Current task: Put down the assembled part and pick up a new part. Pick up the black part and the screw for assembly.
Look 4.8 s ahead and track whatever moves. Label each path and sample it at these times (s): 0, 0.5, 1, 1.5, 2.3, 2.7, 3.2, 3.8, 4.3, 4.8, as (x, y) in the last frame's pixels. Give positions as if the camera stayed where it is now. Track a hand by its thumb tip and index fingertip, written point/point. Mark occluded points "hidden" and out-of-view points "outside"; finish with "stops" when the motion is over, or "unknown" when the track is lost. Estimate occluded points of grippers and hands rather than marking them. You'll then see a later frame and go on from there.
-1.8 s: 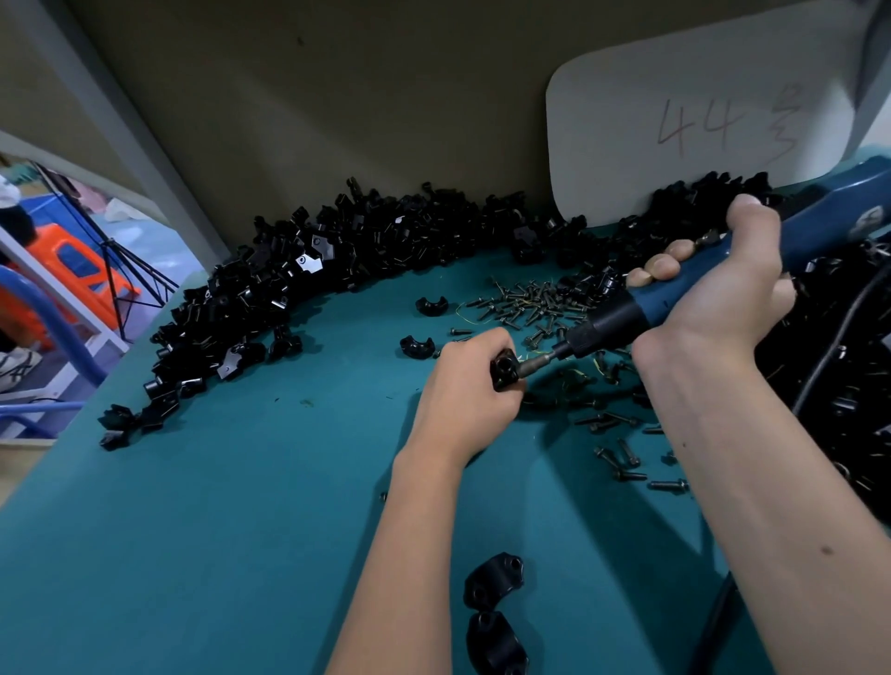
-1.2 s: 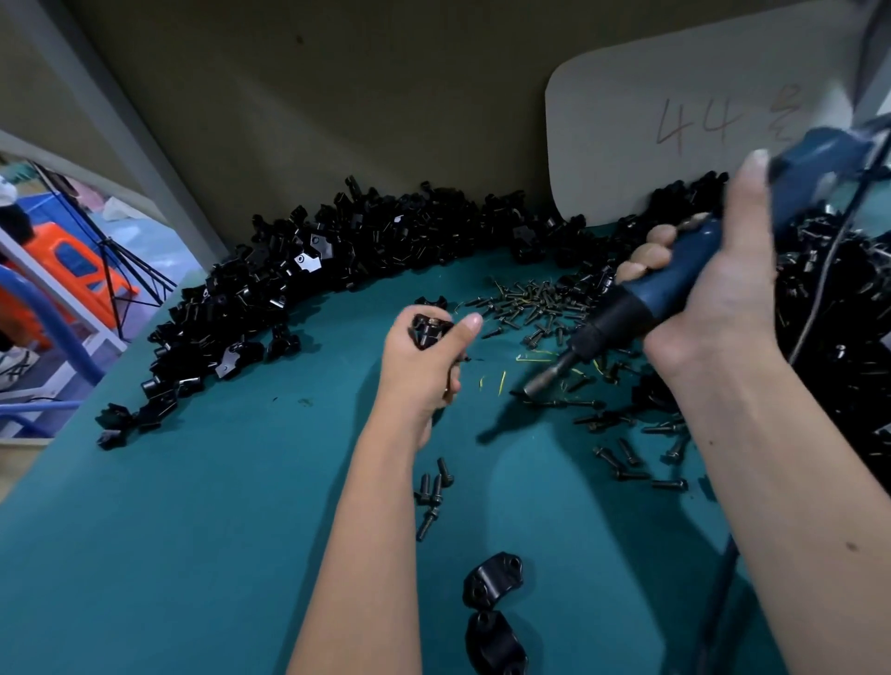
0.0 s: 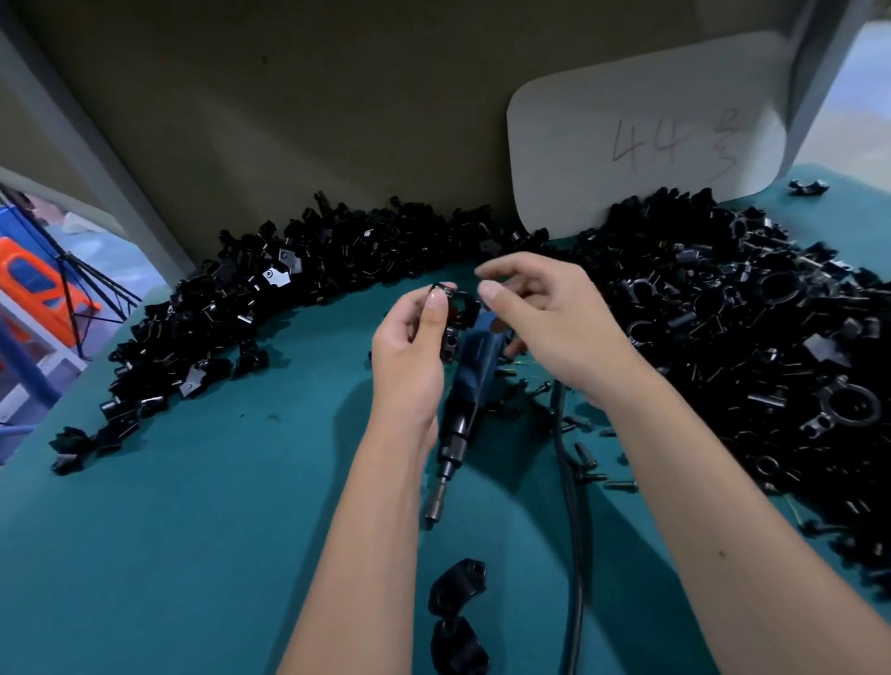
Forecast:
black curved clamp cap: hidden hidden hidden hidden hidden hidden hidden hidden (550, 231) (551, 298)
left hand: (433, 293)/(453, 292) (691, 230)/(683, 236) (680, 229)/(689, 263) (701, 240)/(703, 266) (617, 240)/(626, 260) (601, 241)/(612, 258) (490, 266)/(497, 239) (500, 252)/(500, 245) (464, 270)/(456, 238) (404, 317)/(405, 276)
right hand: (485, 291)/(477, 286) (706, 232)/(717, 242) (742, 213)/(717, 203) (698, 256)/(692, 247) (626, 249)/(611, 230) (632, 259)/(611, 263) (614, 219)/(602, 229) (562, 225)/(567, 223) (531, 235)/(544, 229) (536, 295)/(528, 289)

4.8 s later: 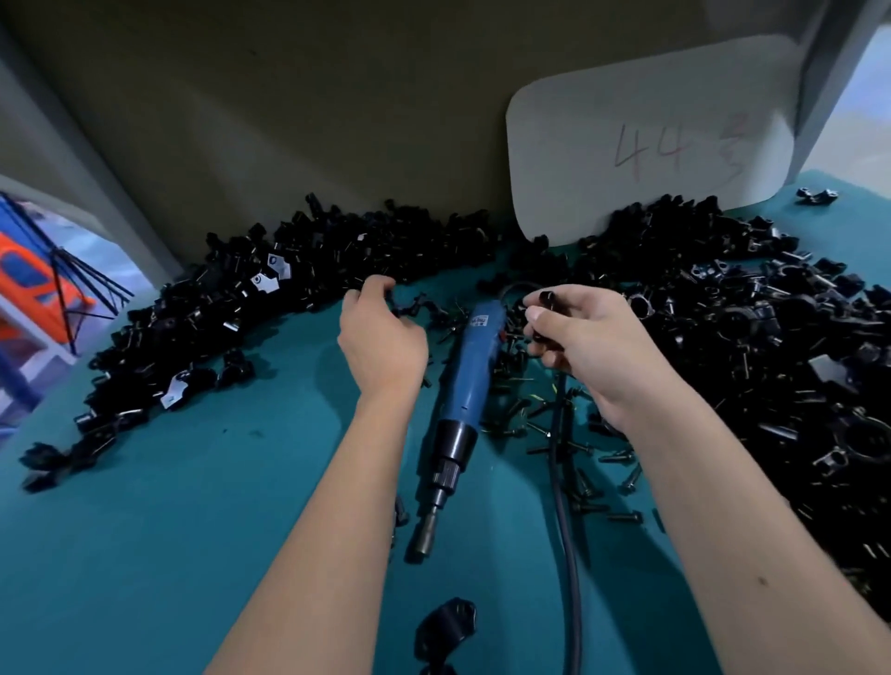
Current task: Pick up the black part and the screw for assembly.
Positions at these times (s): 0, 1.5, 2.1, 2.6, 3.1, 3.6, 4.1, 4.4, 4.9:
black clamp body with mount: hidden hidden hidden (440, 304) (443, 325) (446, 321) (471, 346) (472, 345) (456, 319)
black curved clamp cap: (548, 313) (459, 285) (472, 302) (519, 314) (504, 322) (509, 329) (496, 338) (493, 336) (476, 323)
left hand: (395, 328)/(397, 286) (391, 300)/(380, 264) (387, 305)/(391, 292) (433, 314)/(457, 290) (427, 331)/(446, 304) (460, 333)/(445, 300) (492, 350)/(485, 314) (491, 346)/(482, 320) (470, 334)/(461, 310)
right hand: (533, 311)/(525, 303) (441, 285)/(434, 280) (448, 306)/(455, 290) (510, 288)/(505, 274) (497, 346)/(484, 282) (494, 302)/(496, 307) (491, 295)/(507, 338) (492, 294)/(496, 340) (480, 340)/(465, 301)

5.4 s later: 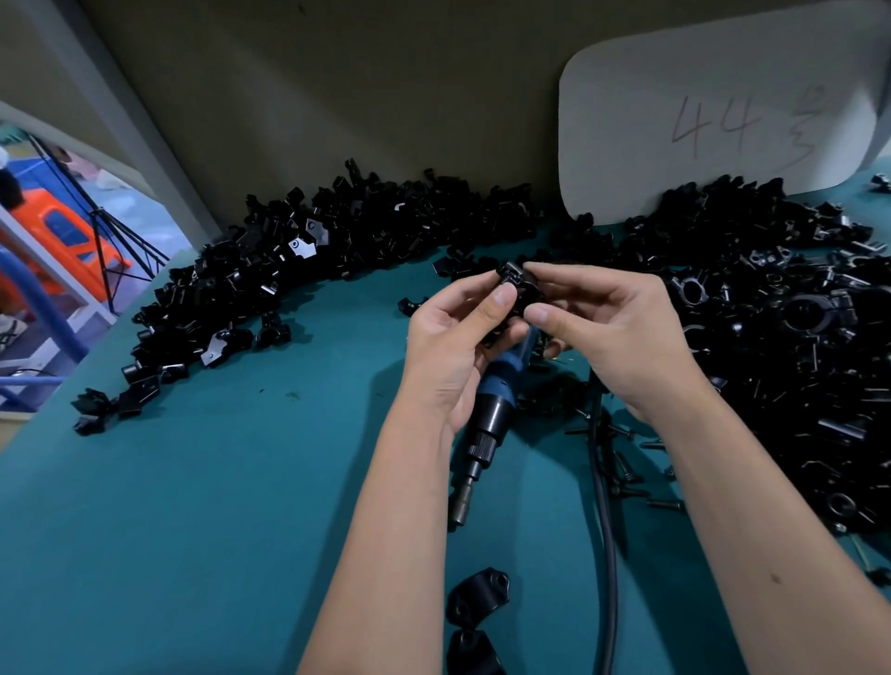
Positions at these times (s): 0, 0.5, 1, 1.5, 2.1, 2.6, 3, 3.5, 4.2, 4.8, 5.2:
black clamp body with mount: (511, 290) (511, 296) (458, 302) (529, 308) (544, 315) (550, 321) (445, 305) (461, 311) (506, 318) (513, 313) (508, 300)
black curved clamp cap: (526, 295) (528, 301) (479, 294) (543, 317) (558, 324) (564, 330) (460, 295) (475, 304) (521, 317) (532, 317) (526, 304)
dark metal screw: hidden hidden (553, 380) (550, 273) (550, 295) (549, 300) (437, 273) (455, 287) (497, 294) (504, 288) (499, 277)
dark metal screw: hidden hidden hidden hidden hidden hidden hidden (570, 390) (542, 311) (546, 322) (542, 310)
left hand: (513, 298)/(508, 280) (509, 293)/(502, 287) (466, 289)/(465, 286) (534, 316)/(518, 299) (550, 320)/(538, 304) (553, 326)/(546, 309) (440, 289)/(441, 295) (486, 319)/(468, 307) (525, 336)/(508, 315) (528, 332)/(513, 310) (520, 313)/(512, 300)
right hand: (528, 311)/(529, 262) (545, 308)/(540, 286) (552, 381)/(555, 378) (567, 281)/(563, 281) (558, 273)/(565, 289) (556, 268)/(595, 325) (556, 392)/(589, 397) (568, 383)/(585, 395) (542, 280)/(549, 311) (528, 279)/(566, 325) (531, 273)/(547, 303)

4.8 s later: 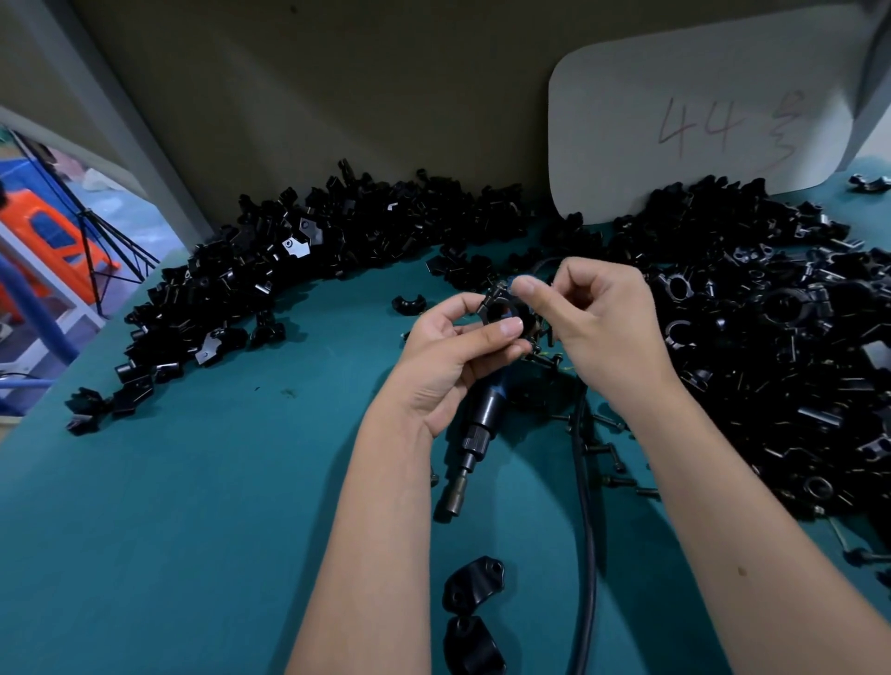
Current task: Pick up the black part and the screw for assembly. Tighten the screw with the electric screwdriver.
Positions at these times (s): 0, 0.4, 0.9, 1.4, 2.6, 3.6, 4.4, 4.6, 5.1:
blue electric screwdriver: (493, 384) (493, 384) (493, 384) (493, 384) (493, 384) (579, 305) (680, 285) stops
black clamp body with mount: (505, 309) (500, 295) (499, 293) (501, 306) (503, 319) (430, 347) (465, 395) stops
black curved clamp cap: (523, 312) (518, 300) (517, 294) (517, 310) (518, 314) (443, 339) (477, 396) stops
dark metal screw: (537, 317) (533, 305) (528, 284) hidden hidden hidden hidden hidden hidden
left hand: (519, 326)/(505, 305) (511, 308)/(504, 296) (514, 307)/(504, 295) (530, 332)/(505, 306) (512, 290)/(502, 303) (441, 321)/(429, 340) (484, 379)/(470, 382) (485, 379)/(472, 383) (490, 381)/(479, 381)
right hand: (519, 275)/(556, 320) (522, 269)/(538, 299) (534, 266)/(520, 278) (520, 280)/(512, 267) (519, 269)/(537, 306) (580, 233)/(575, 254) (674, 213)/(686, 245) (676, 214)/(686, 247) (660, 233)/(683, 254)

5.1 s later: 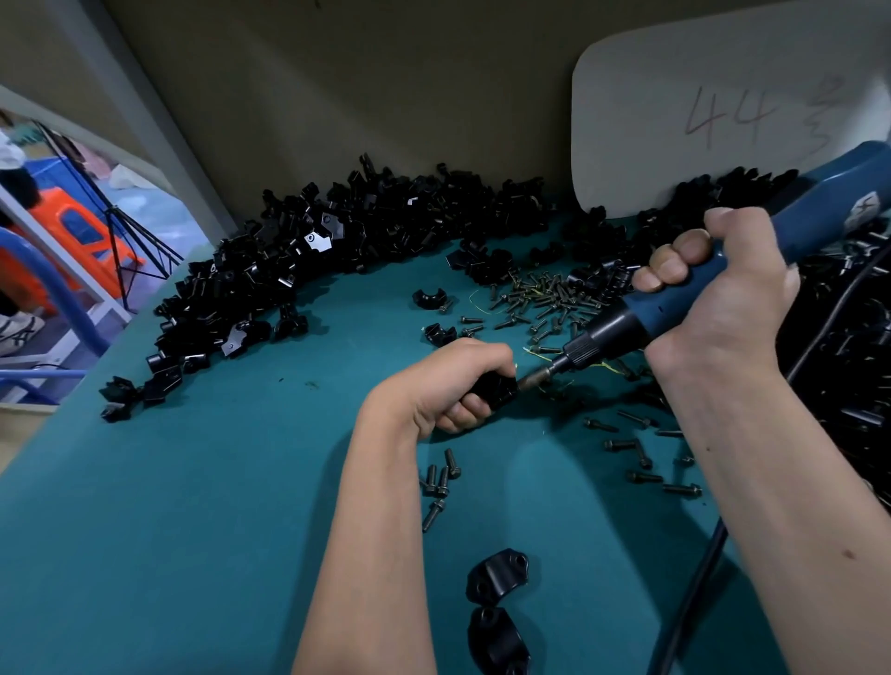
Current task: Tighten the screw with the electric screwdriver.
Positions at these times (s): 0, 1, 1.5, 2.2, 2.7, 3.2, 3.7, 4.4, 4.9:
blue electric screwdriver: (710, 273) (701, 274) (705, 263) (795, 249) (794, 235) (778, 252) (784, 244) (770, 247) (768, 254)
black clamp body with mount: (493, 388) (488, 382) (485, 377) (525, 384) (524, 373) (534, 371) (529, 354) stops
black curved clamp cap: (505, 390) (500, 385) (497, 380) (542, 385) hidden hidden hidden hidden hidden
left hand: (513, 375)/(501, 375) (508, 371)/(490, 373) (508, 365)/(497, 373) (543, 371)/(533, 370) (580, 399)/(534, 389) (591, 400)/(547, 391) (566, 364)/(547, 374) (565, 366)/(544, 377) (564, 369)/(551, 375)
right hand: (692, 225)/(717, 245) (686, 224)/(705, 246) (688, 219)/(708, 240) (842, 143)/(815, 184) (832, 132)/(813, 185) (784, 178)/(800, 208) (780, 177)/(799, 210) (758, 182)/(783, 210) (755, 194)/(778, 224)

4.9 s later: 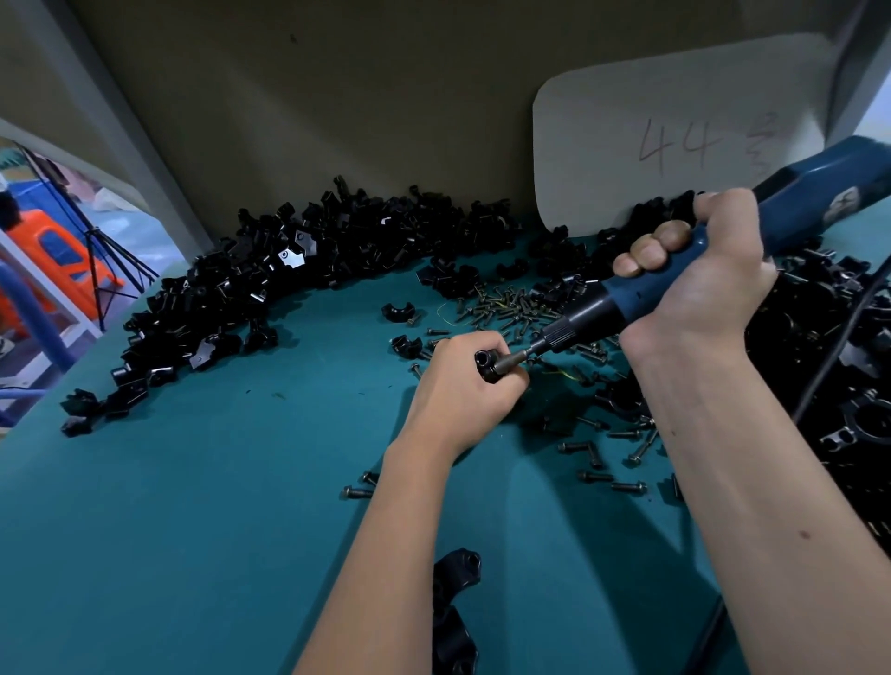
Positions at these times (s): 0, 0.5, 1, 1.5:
black clamp body with mount: (489, 365) (487, 360) (485, 350) (432, 325)
left hand: (519, 374)/(508, 380) (517, 364)/(492, 344) (508, 352)/(481, 329) (451, 303)/(426, 316)
right hand: (676, 208)/(695, 235) (681, 206)/(698, 234) (696, 182)/(700, 217) (688, 174)/(680, 210)

